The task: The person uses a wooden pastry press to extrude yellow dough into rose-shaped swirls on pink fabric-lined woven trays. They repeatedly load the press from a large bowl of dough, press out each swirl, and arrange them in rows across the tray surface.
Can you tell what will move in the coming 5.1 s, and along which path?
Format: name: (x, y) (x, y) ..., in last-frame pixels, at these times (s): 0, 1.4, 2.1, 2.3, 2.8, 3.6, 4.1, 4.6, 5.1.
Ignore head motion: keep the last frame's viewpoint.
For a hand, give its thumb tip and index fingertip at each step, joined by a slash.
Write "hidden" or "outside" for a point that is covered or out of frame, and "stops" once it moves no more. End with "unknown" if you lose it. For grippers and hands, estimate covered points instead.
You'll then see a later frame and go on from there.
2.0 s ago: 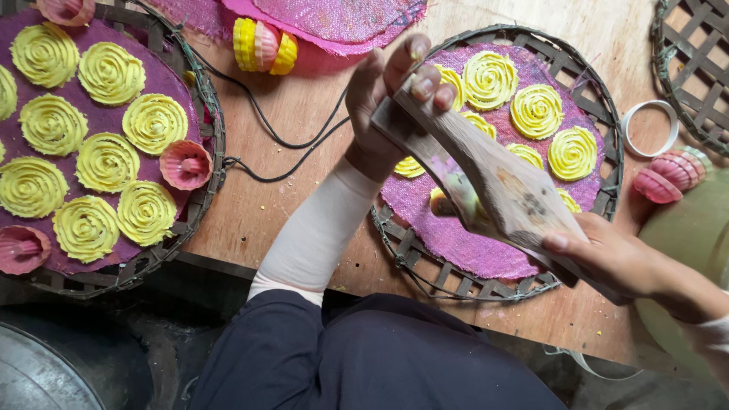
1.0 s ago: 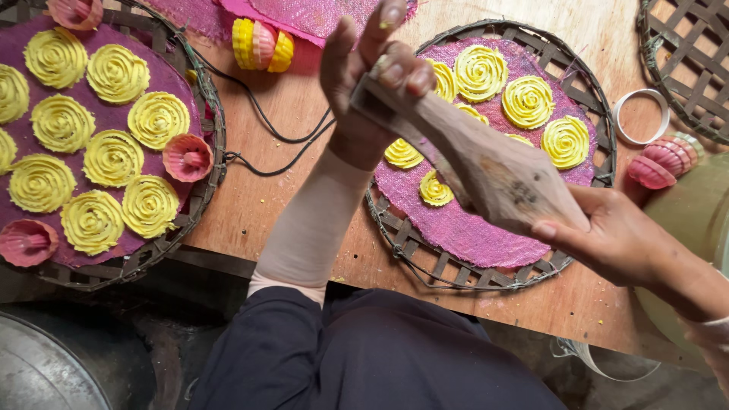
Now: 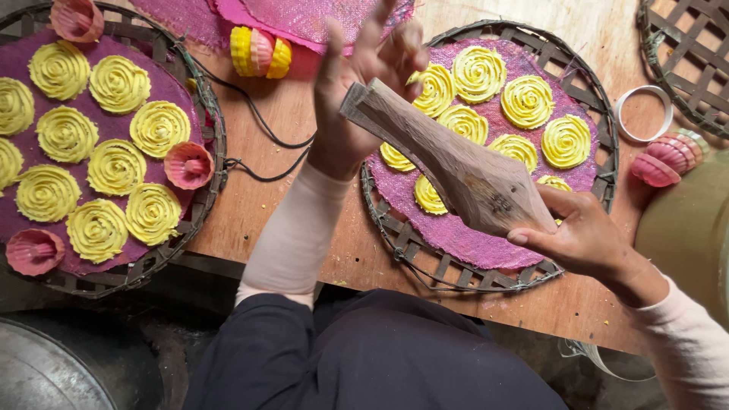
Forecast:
wooden press plunger half: (487, 188) (531, 204) (590, 222) (594, 238) (620, 243) (562, 211) (577, 219) (577, 219) (587, 246)
wooden press half with orange barrel: (439, 182) (485, 187) (536, 214) (546, 231) (574, 235) (520, 203) (526, 214) hidden hidden
left hand: (332, 36)/(391, 20) (415, 207)/(411, 211) (494, 20)/(568, 78) (519, 47)/(559, 98) (563, 49)/(605, 82) (481, 56)/(490, 78) (475, 50)/(487, 68) (475, 48)/(492, 63) (495, 89)/(510, 101)
right hand: (512, 237)/(514, 206) (542, 253)/(529, 236) (606, 263)/(559, 276) (614, 257)/(559, 273) (638, 257)/(573, 269) (597, 237)/(577, 271) (598, 238)/(594, 278) (600, 236)/(600, 256) (608, 267)/(604, 290)

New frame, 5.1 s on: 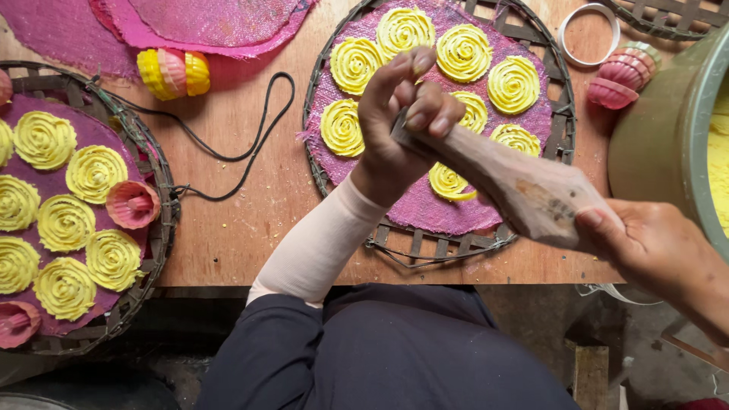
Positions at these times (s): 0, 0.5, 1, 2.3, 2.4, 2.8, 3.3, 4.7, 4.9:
wooden press plunger half: (544, 196) (524, 156) (492, 158) (522, 145) (521, 144) (528, 145) (475, 193) (497, 43) (542, 7)
wooden press half with orange barrel: hidden hidden hidden (457, 107) (457, 107) (457, 100) (417, 150) (416, 230) (463, 224)
left hand: (398, 58)/(419, 66) (369, 11)/(402, 8) (339, 30)/(373, 2) (427, 169)/(435, 163) (423, 175)/(432, 169) (425, 180)/(424, 169) (592, 255)/(610, 224) (434, 169)/(438, 129) (481, 134)/(488, 108)
right hand: (581, 211)/(587, 234) (554, 175)/(560, 181) (518, 174)/(528, 178) (557, 166)/(552, 183) (558, 166)/(553, 185) (569, 171)/(556, 182) (562, 183)/(593, 164) outside outside

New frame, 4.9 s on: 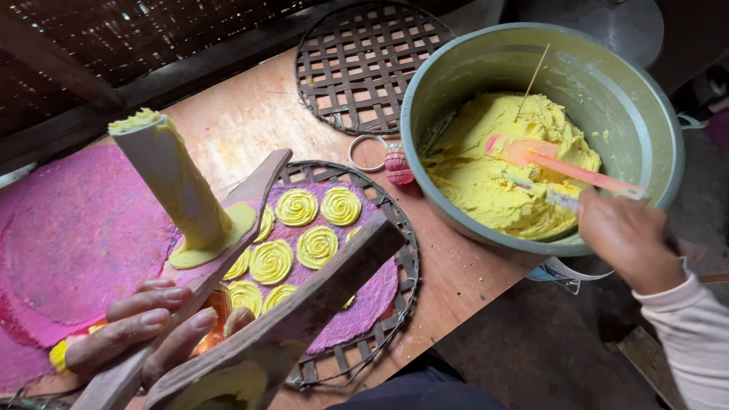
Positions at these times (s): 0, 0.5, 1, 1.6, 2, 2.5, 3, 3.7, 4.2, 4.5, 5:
wooden press plunger half: (207, 245) (233, 244) (258, 213) (267, 196) (241, 208) (206, 208) (179, 195) (202, 189) (207, 196) (214, 196) (277, 185)
wooden press half with orange barrel: (239, 370) (275, 342) (292, 310) (324, 249) (318, 250) (281, 237) (284, 258) (278, 225) (278, 224) (279, 227) (240, 247)
long dough knife: (575, 205) (535, 193) (495, 178) (471, 209) (395, 250) (397, 211) (419, 227) (444, 211) (405, 248) (418, 226) (555, 187)
left hand: (233, 307)/(196, 306) (268, 307)/(244, 292) (281, 284)/(264, 263) (348, 223)/(325, 215) (332, 221)/(314, 225) (333, 207)/(303, 202) (274, 216)/(247, 219) (293, 209)/(273, 196) (299, 214)/(279, 203) (315, 217)/(297, 206) (288, 221)/(274, 214)
right hand: (574, 209)/(588, 209) (508, 190)/(527, 194) (475, 173)/(491, 179) (482, 236)/(480, 213) (418, 297)/(392, 265) (401, 259)/(399, 237) (442, 253)/(435, 262) (450, 269)/(447, 253) (412, 291)/(405, 270) (417, 274)/(415, 255) (528, 217)/(532, 192)

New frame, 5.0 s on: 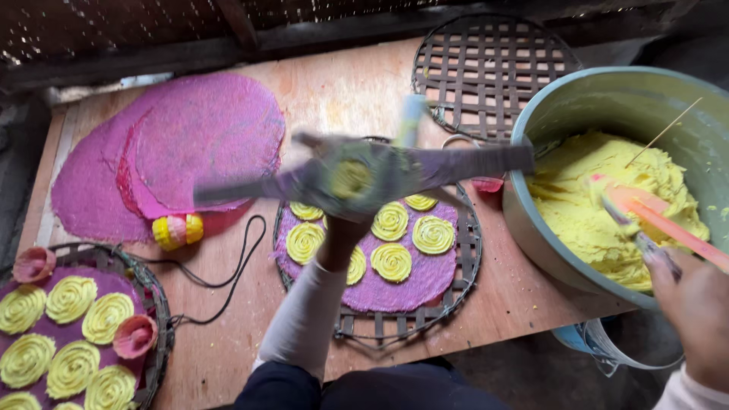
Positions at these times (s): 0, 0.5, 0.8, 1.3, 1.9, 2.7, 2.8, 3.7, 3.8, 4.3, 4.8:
wooden press plunger half: (407, 134) (483, 268) (518, 239) (481, 263) (485, 217) (427, 244) (431, 247) (505, 276) (506, 276) (511, 281) (516, 267)
wooden press half with orange barrel: (353, 179) (352, 171) (391, 259) (419, 294) (420, 240) (397, 260) (400, 262) (464, 284) (465, 283) (472, 283) (476, 273)
left hand: (404, 170)/(392, 160) (378, 176)/(381, 174) (414, 265)/(403, 246) (429, 311)/(425, 285) (307, 159)/(365, 123) (319, 177)/(345, 163) (325, 181)/(349, 167) (421, 224)/(436, 216) (425, 261)/(427, 255) (433, 266)/(427, 277) (432, 262)/(432, 272)
right hand: (637, 246)/(647, 224) (510, 237)/(488, 216) (523, 257)/(503, 220) (471, 315)/(493, 232) (520, 282)/(473, 275) (477, 285)/(465, 302) (481, 286)/(469, 306) (534, 327)/(509, 326) (533, 329)/(508, 328) (531, 327)/(504, 328) (535, 317)/(505, 316)

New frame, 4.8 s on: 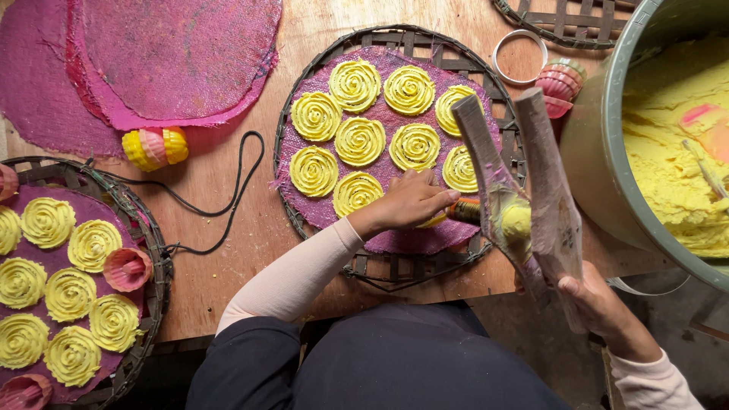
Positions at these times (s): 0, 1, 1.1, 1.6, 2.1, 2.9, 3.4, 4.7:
wooden press plunger half: (555, 216) (549, 179) (509, 189) (252, 189) (263, 192) (235, 169) (229, 166) outside
wooden press half with orange barrel: (505, 216) (491, 184) (451, 176) (244, 234) (254, 239) (234, 215) (233, 213) outside
left hand: (454, 199)/(451, 206) (457, 204)/(481, 148) (464, 202)/(479, 151) (292, 202)/(256, 182) (288, 210)/(252, 193) (282, 188)/(239, 167) (276, 186)/(228, 164) (243, 245)/(252, 250)
right hand: (566, 279)/(527, 263) (570, 270)/(527, 240) (532, 258)/(502, 232) (443, 218)/(434, 197) (408, 222)/(389, 203) (506, 213)/(512, 215) (481, 216)/(491, 221) (434, 24)/outside

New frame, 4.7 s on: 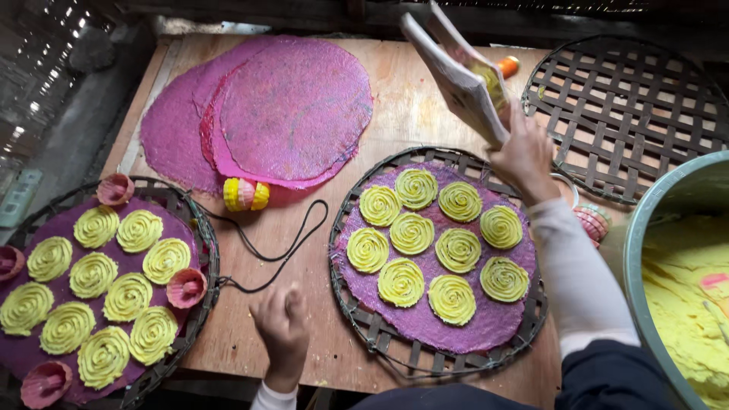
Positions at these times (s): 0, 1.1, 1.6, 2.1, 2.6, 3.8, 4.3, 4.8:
wooden press plunger half: (465, 97) (474, 125) stops
wooden press half with orange barrel: (485, 80) (495, 105) stops
pink fluted mold: (589, 236) hidden (544, 280) (553, 291) (498, 342) stops
red fluted mold: (590, 225) hidden (593, 254) (580, 258) (580, 258) (479, 172) (517, 199) (517, 199)
red fluted mold: (593, 218) hidden (589, 248) (581, 254) (581, 254) (479, 167) (377, 168) (377, 169)
green fluted mold: (598, 211) (590, 219) (572, 239) (429, 303) (389, 298) (356, 304) (333, 309) (362, 293)
left hand: (295, 291)/(299, 298) (420, 328)/(417, 321) (480, 313)/(487, 290) (420, 273)/(444, 279) (391, 288)/(405, 280) (351, 293)/(358, 288) (321, 302)/(330, 295) (321, 284)/(312, 266)
right hand: (491, 150)/(511, 98) (566, 227)/(569, 210) (537, 253)/(542, 234) (566, 290)/(588, 272) (539, 309)/(537, 294) (494, 166)/(492, 158) (382, 162)/(385, 150) (357, 288)/(344, 277)

